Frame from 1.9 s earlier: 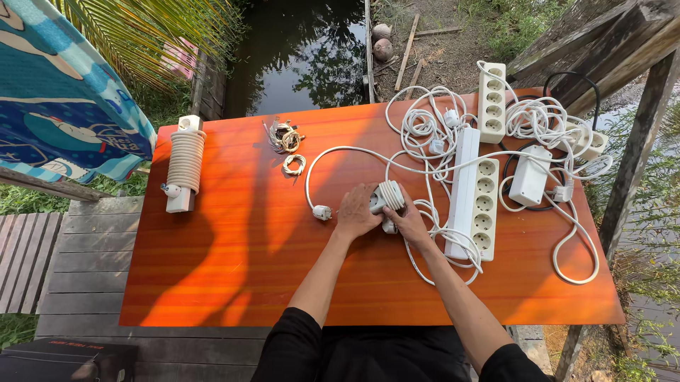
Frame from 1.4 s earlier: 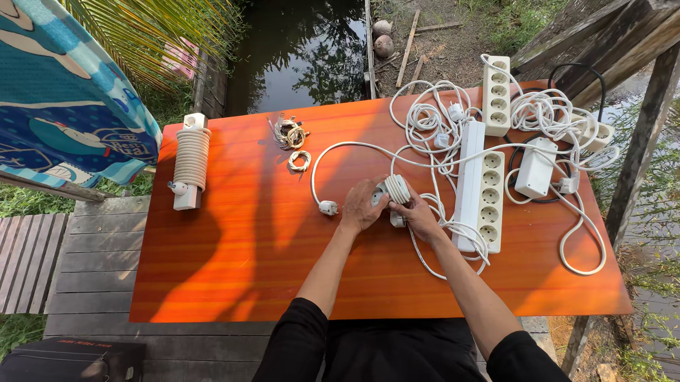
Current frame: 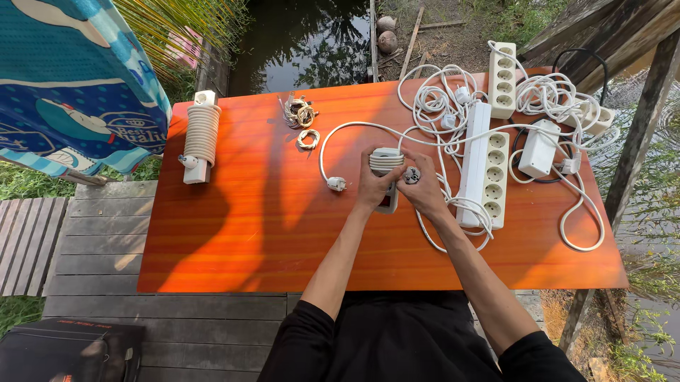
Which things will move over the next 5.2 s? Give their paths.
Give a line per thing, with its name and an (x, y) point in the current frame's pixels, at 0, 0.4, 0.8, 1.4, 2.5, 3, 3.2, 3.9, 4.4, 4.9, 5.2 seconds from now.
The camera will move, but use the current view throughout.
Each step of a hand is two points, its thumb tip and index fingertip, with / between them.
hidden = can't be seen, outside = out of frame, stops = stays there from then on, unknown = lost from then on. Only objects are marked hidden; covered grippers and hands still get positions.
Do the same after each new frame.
small white power strip with wound cord and red switch: (387, 170) (365, 168) (346, 168) (304, 158) (252, 140) stops
left hand: (402, 169)/(383, 147) (373, 160)/(355, 147) (339, 152)/(330, 147) (296, 142)/(284, 139) (252, 156)/(224, 134) (257, 160)/(225, 132) (257, 160)/(223, 133) (250, 157)/(229, 135) (256, 151)/(249, 142) (266, 162)/(256, 137) (272, 165)/(257, 139)
right hand: (400, 179)/(403, 148) (369, 176)/(376, 147) (346, 167)/(351, 145) (298, 156)/(306, 135) (239, 135)/(248, 123) (245, 136)/(254, 123) (241, 136)/(250, 121) (247, 133)/(256, 120) (254, 141)/(260, 131) (271, 146)/(279, 139) (283, 153)/(291, 148)

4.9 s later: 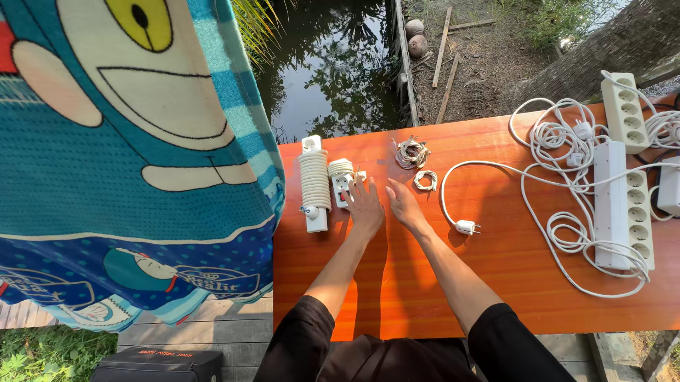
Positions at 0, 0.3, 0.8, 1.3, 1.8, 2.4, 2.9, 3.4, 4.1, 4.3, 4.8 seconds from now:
left hand: (378, 203)/(369, 179) (380, 205)/(367, 179) (386, 207)/(374, 182) (397, 211)/(387, 186) (408, 208)/(402, 183) (422, 209)/(419, 184) (427, 199)/(429, 201) (520, 199)/(512, 202) (644, 212)/(616, 214) (659, 217)/(627, 201) (629, 215)/(618, 199)
right hand: (387, 188)/(390, 179) (396, 194)/(399, 187) (398, 196)/(398, 187) (406, 209)/(405, 199) (422, 210)/(422, 202) (428, 210)/(427, 205) (461, 199)/(458, 217) (550, 197)/(549, 194) (652, 207)/(648, 212) (667, 202)/outside (646, 206)/outside

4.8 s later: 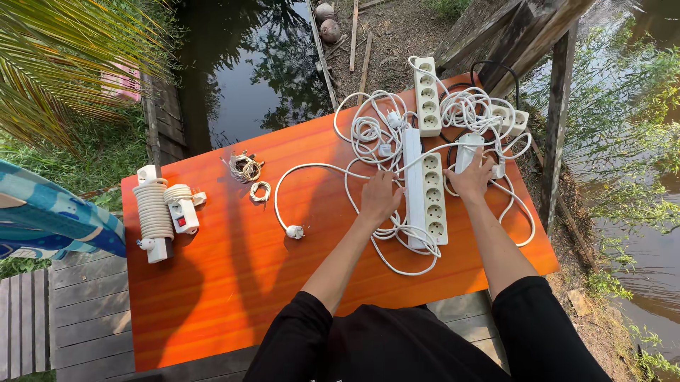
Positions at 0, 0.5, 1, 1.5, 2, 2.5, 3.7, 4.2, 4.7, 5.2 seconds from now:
short white power strip with red switch and loose cord: (467, 154) (472, 161) (460, 146) (368, 141) (295, 173) (287, 183) (266, 165) (255, 193) (319, 202) (372, 186)
left hand: (403, 190)/(394, 178) (405, 183)/(399, 171) (435, 178)/(416, 146) (348, 161)/(344, 156) (277, 178)/(277, 180) (269, 181)/(269, 182) (270, 163)/(272, 146) (248, 192)/(242, 178) (313, 197)/(315, 180) (283, 211)/(268, 204)
right hand: (445, 174)/(482, 147) (463, 166)/(475, 162) (470, 151)/(462, 139) (378, 153)/(375, 126) (303, 190)/(307, 161) (299, 205)/(299, 175) (283, 190)/(279, 155) (310, 228)/(314, 220) (312, 213)/(321, 164) (358, 183)/(387, 157)

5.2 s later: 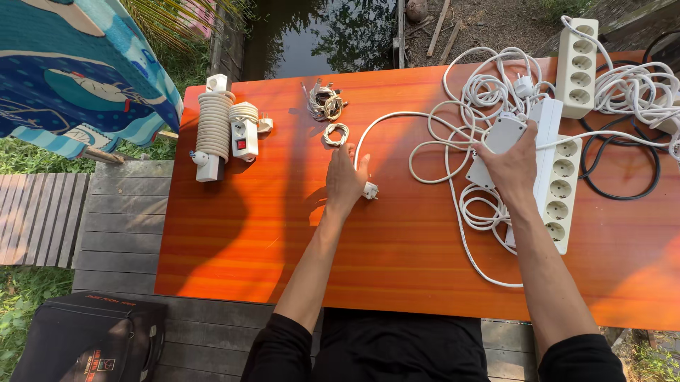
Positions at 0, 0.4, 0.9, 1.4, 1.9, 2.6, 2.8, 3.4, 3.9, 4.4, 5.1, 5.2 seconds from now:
short white power strip with red switch and loose cord: (496, 151) (491, 155) (479, 149) stops
long white cord with round plug: (370, 191) (374, 184) (429, 198) (447, 183) (447, 183) (452, 187) (455, 191) stops
left hand: (370, 157)/(353, 146) (378, 171)/(358, 160) (418, 208)/(425, 194) (330, 157)/(336, 154) (354, 137)/(368, 157) (401, 140)/(397, 130) (412, 159)/(408, 154) (413, 160)/(408, 157) (401, 123)/(401, 132) (413, 55)/(386, 40) (413, 83)/(417, 66) (441, 116)/(444, 83)
right hand: (473, 145)/(525, 119) (464, 156)/(523, 119) (432, 202)/(437, 197) (371, 162)/(371, 169) (384, 132)/(389, 159) (430, 116)/(422, 112) (425, 116)/(418, 121) (416, 124)/(408, 130) (415, 72)/(407, 83) (452, 60)/(435, 66) (428, 109)/(418, 89) (453, 86)/(439, 76)

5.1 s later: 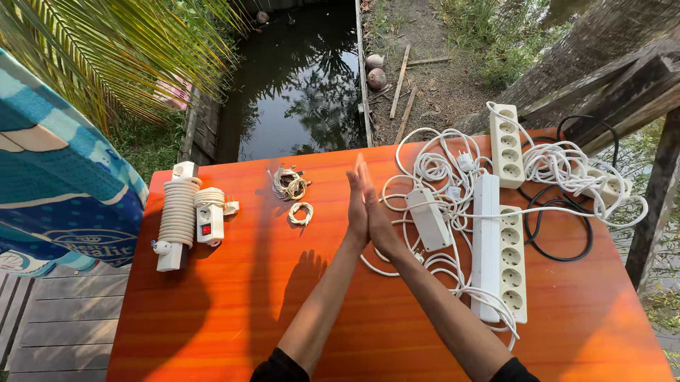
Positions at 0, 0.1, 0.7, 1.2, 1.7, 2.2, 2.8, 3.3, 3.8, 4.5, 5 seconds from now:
short white power strip with red switch and loose cord: (428, 219) (428, 219) (428, 219) (428, 219) (428, 219) (428, 219) (420, 215) (407, 220) (405, 220) (380, 222) (363, 227)
left hand: (353, 176)/(360, 153) (377, 210)/(382, 172) (331, 229)/(358, 206) (314, 226)/(339, 198) (343, 245)/(343, 240) (362, 267)/(337, 235) (364, 269)/(351, 238) (365, 270)/(351, 237) (365, 271)/(348, 239) (384, 241)/(373, 219) (366, 232)/(353, 211)
right hand: (372, 193)/(364, 171) (393, 169)/(384, 156) (347, 226)/(353, 193) (341, 251)/(341, 218) (402, 215)/(398, 229) (443, 240)/(449, 225) (416, 236)/(438, 211) (414, 238)/(425, 212) (407, 244)/(423, 212) (384, 244)/(402, 219) (369, 264)/(378, 237)

